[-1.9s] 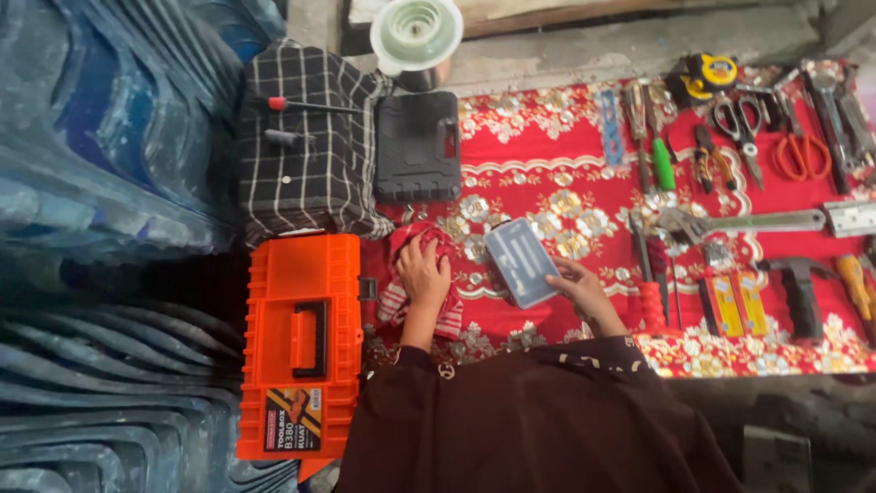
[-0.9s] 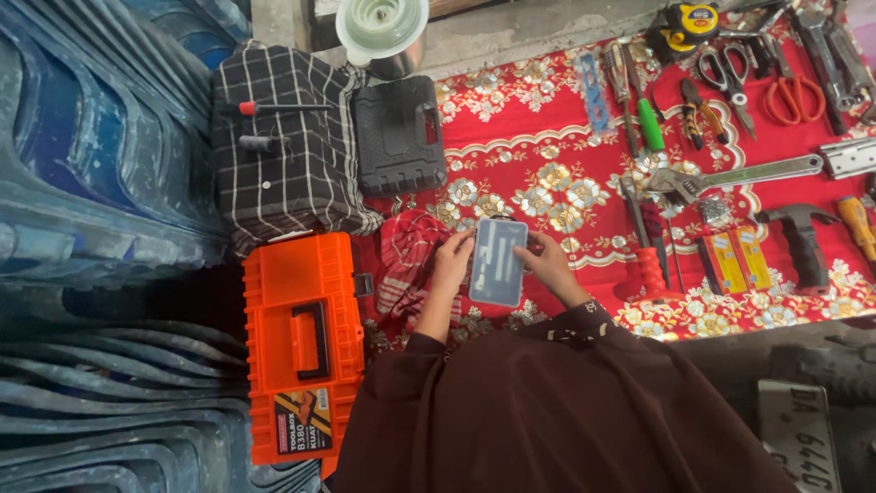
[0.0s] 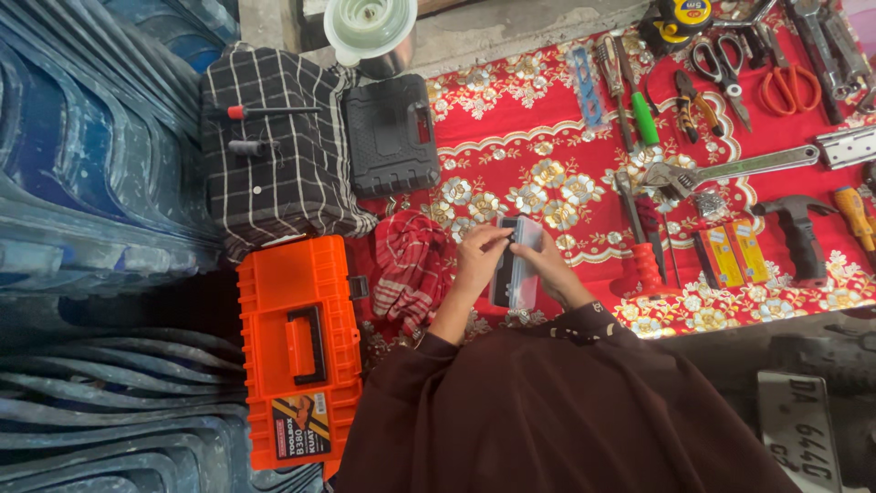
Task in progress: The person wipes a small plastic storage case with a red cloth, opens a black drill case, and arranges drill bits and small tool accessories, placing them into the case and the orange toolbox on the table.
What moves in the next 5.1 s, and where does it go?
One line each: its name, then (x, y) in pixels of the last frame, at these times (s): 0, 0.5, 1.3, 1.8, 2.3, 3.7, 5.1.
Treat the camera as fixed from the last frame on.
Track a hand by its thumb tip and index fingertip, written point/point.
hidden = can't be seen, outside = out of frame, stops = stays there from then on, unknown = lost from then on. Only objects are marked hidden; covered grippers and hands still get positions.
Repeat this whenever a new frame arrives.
small black plastic case with clear lid: (516, 262) (526, 260) (516, 231) (514, 230) (523, 227) (515, 243) (519, 239)
left hand: (506, 241)/(507, 229) (511, 242)/(508, 224) (521, 249)/(513, 229) (523, 244)/(514, 221) (519, 239)/(511, 221) (496, 226)/(488, 212) (521, 261)/(509, 229)
right hand: (516, 247)/(522, 229) (535, 238)/(518, 229) (531, 239)/(548, 216) (536, 230)/(541, 209) (532, 225)/(542, 205) (544, 238)/(548, 212) (533, 233)/(542, 211)

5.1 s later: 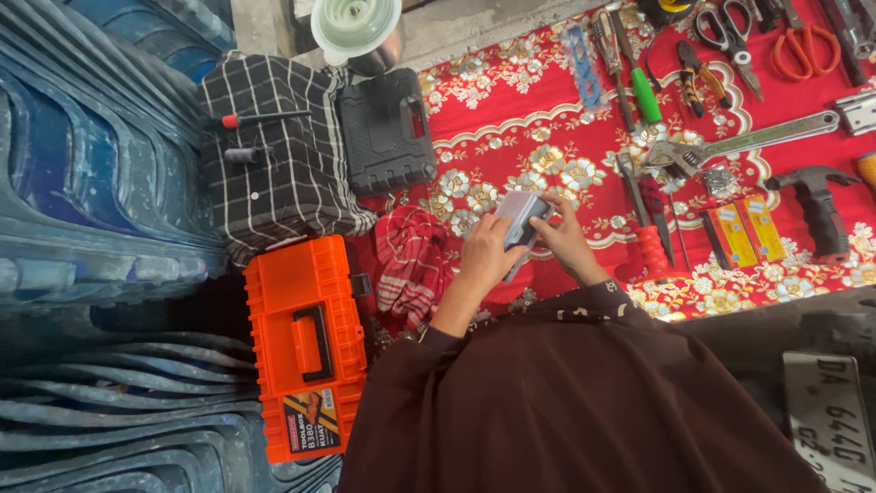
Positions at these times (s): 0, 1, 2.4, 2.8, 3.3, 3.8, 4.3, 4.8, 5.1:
small black plastic case with clear lid: (520, 229) (501, 209) (500, 229) (499, 229) (505, 226) (510, 229) (517, 240) (489, 243) (493, 244)
left hand: (522, 252)/(509, 220) (502, 235)/(479, 208) (483, 223)/(474, 204) (474, 217)/(474, 202) (520, 247)/(484, 212) (520, 256)/(491, 214) (525, 269)/(498, 215) (440, 218)/(429, 205) (452, 227)/(432, 207)
right hand: (535, 222)/(544, 199) (509, 222)/(524, 176) (532, 215)/(530, 196) (535, 224)/(535, 199) (525, 221)/(525, 191) (523, 235)/(525, 237) (527, 240)/(531, 242) (544, 215)/(543, 204) (556, 228)/(558, 217)

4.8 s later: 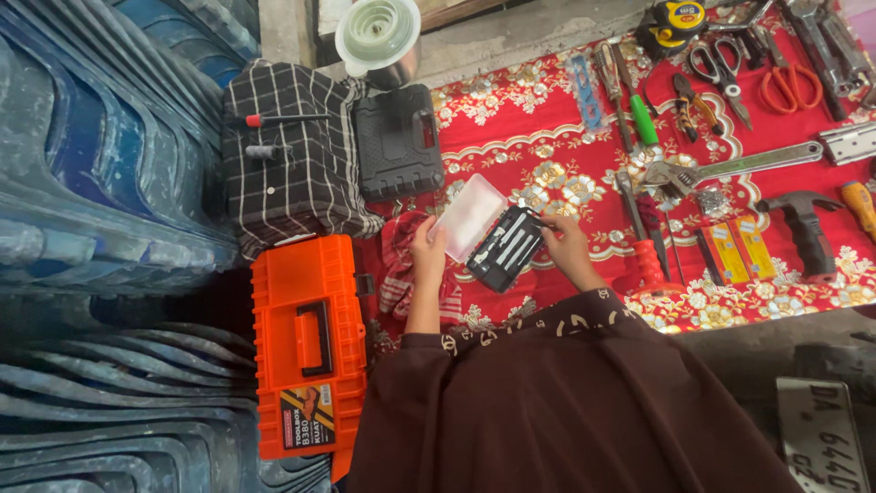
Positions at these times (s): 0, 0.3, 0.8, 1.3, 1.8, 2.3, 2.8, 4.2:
small black plastic case with clear lid: (493, 237) (497, 242) (509, 245) (514, 235) stops
red cloth with white stripes: (411, 266) (411, 266) (414, 266) (416, 268) (418, 265) (421, 268) (423, 267) (482, 249)
left hand: (443, 226)/(433, 214) (454, 237)/(436, 216) (444, 234)/(435, 220) (435, 251)/(416, 228) (425, 245)/(414, 226) (432, 244)/(418, 225) (434, 244)/(421, 224) (480, 234)/(471, 210)
right hand: (543, 229)/(543, 219) (554, 243)/(556, 232) (532, 255)/(524, 238) (506, 265)/(501, 252) (511, 268)/(498, 252) (510, 268)/(497, 251) (511, 269)/(493, 250) (498, 244)/(488, 235)

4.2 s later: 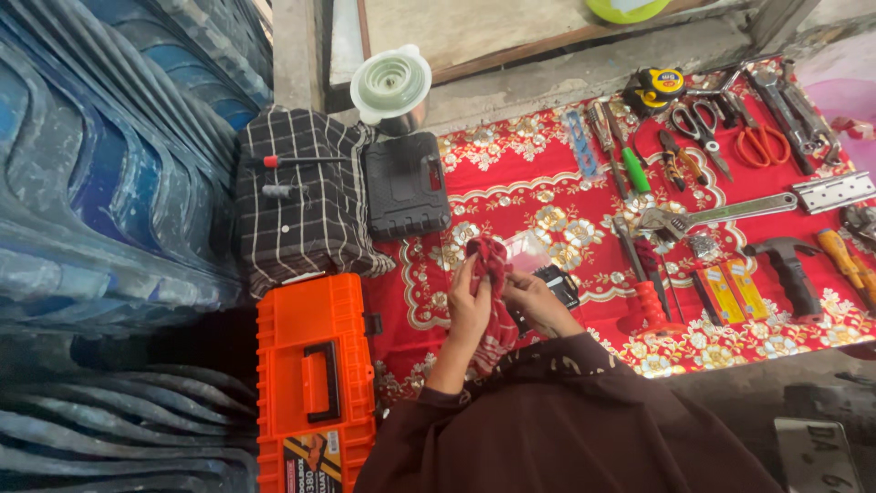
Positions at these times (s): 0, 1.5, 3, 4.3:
red cloth with white stripes: (489, 290) (438, 260) (435, 253) (445, 279)
chrome tool attachment with dark tip: (501, 273) (535, 178) (513, 134) (529, 135)
left hand: (484, 276)/(475, 253) (451, 245)/(449, 223) (446, 248)/(442, 223) (460, 260)/(456, 239)
right hand: (501, 287)/(490, 278) (547, 175)/(545, 166) (527, 127)/(523, 107) (554, 307)/(538, 295)

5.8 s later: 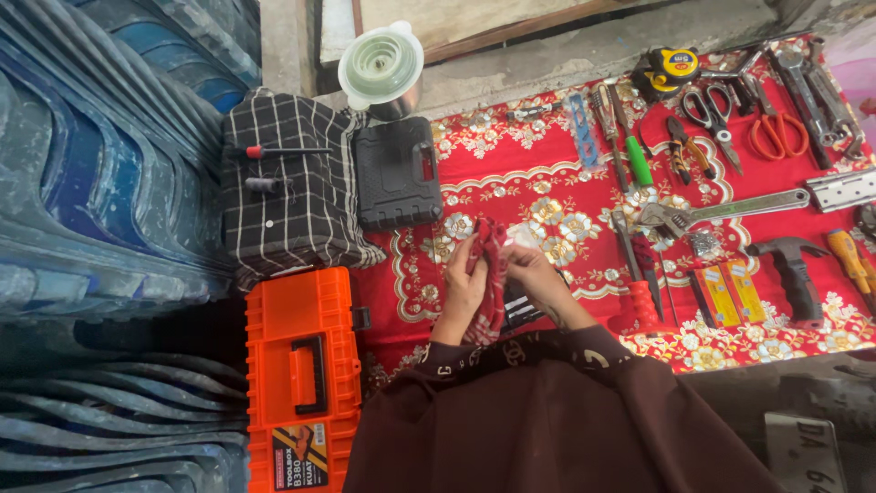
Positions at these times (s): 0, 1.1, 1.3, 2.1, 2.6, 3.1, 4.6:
red cloth with white stripes: (485, 274) (438, 258) stops
short silver metal rod: (504, 256) (542, 177) (539, 146) (527, 114) stops
left hand: (485, 258)/(477, 237) (443, 241)/(435, 224) (438, 241)/(430, 222) stops
right hand: (499, 262)/(494, 258) (544, 175)/(545, 173) (539, 144)/(559, 132) (529, 114)/(547, 106) (532, 112)/(547, 103) (531, 116)/(534, 103) (524, 117)/(539, 103)

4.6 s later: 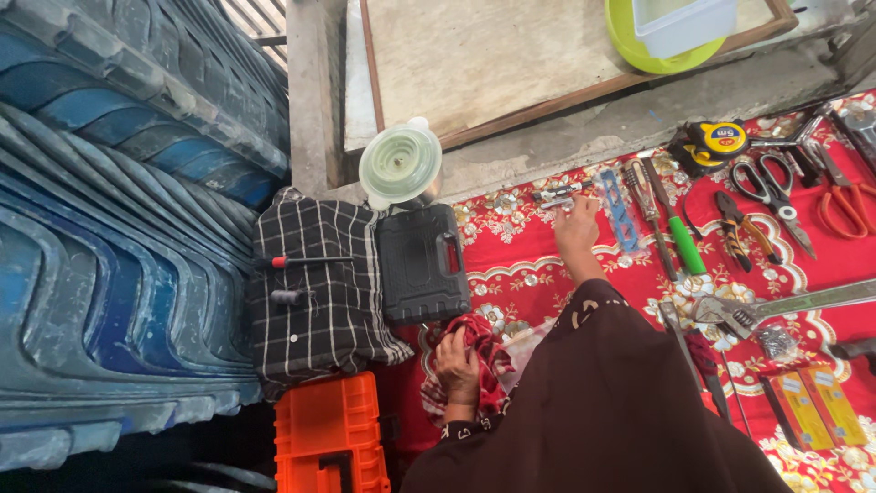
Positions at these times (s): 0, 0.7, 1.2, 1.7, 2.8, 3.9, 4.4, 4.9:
red cloth with white stripes: (469, 364) (475, 366) (472, 376) (481, 385) (501, 395) (518, 392) (504, 377) (496, 362)
long silver metal rod: hidden (564, 416) (564, 416) (564, 416) (560, 394) (544, 370) (575, 283) (572, 228)
left hand: (472, 347)/(461, 326) (478, 350)/(469, 329) (478, 356)/(468, 336) (490, 371)/(479, 353) (514, 384)/(506, 361) (515, 376)/(502, 354) (500, 356)/(489, 336) (493, 340)/(481, 321)
right hand: (558, 209)/(574, 196) (586, 413)/(583, 400) (587, 433)/(575, 424) (589, 447)/(572, 423) (577, 418)/(574, 404) (558, 397)/(546, 373) (602, 293)/(596, 288) (591, 219)/(599, 220)

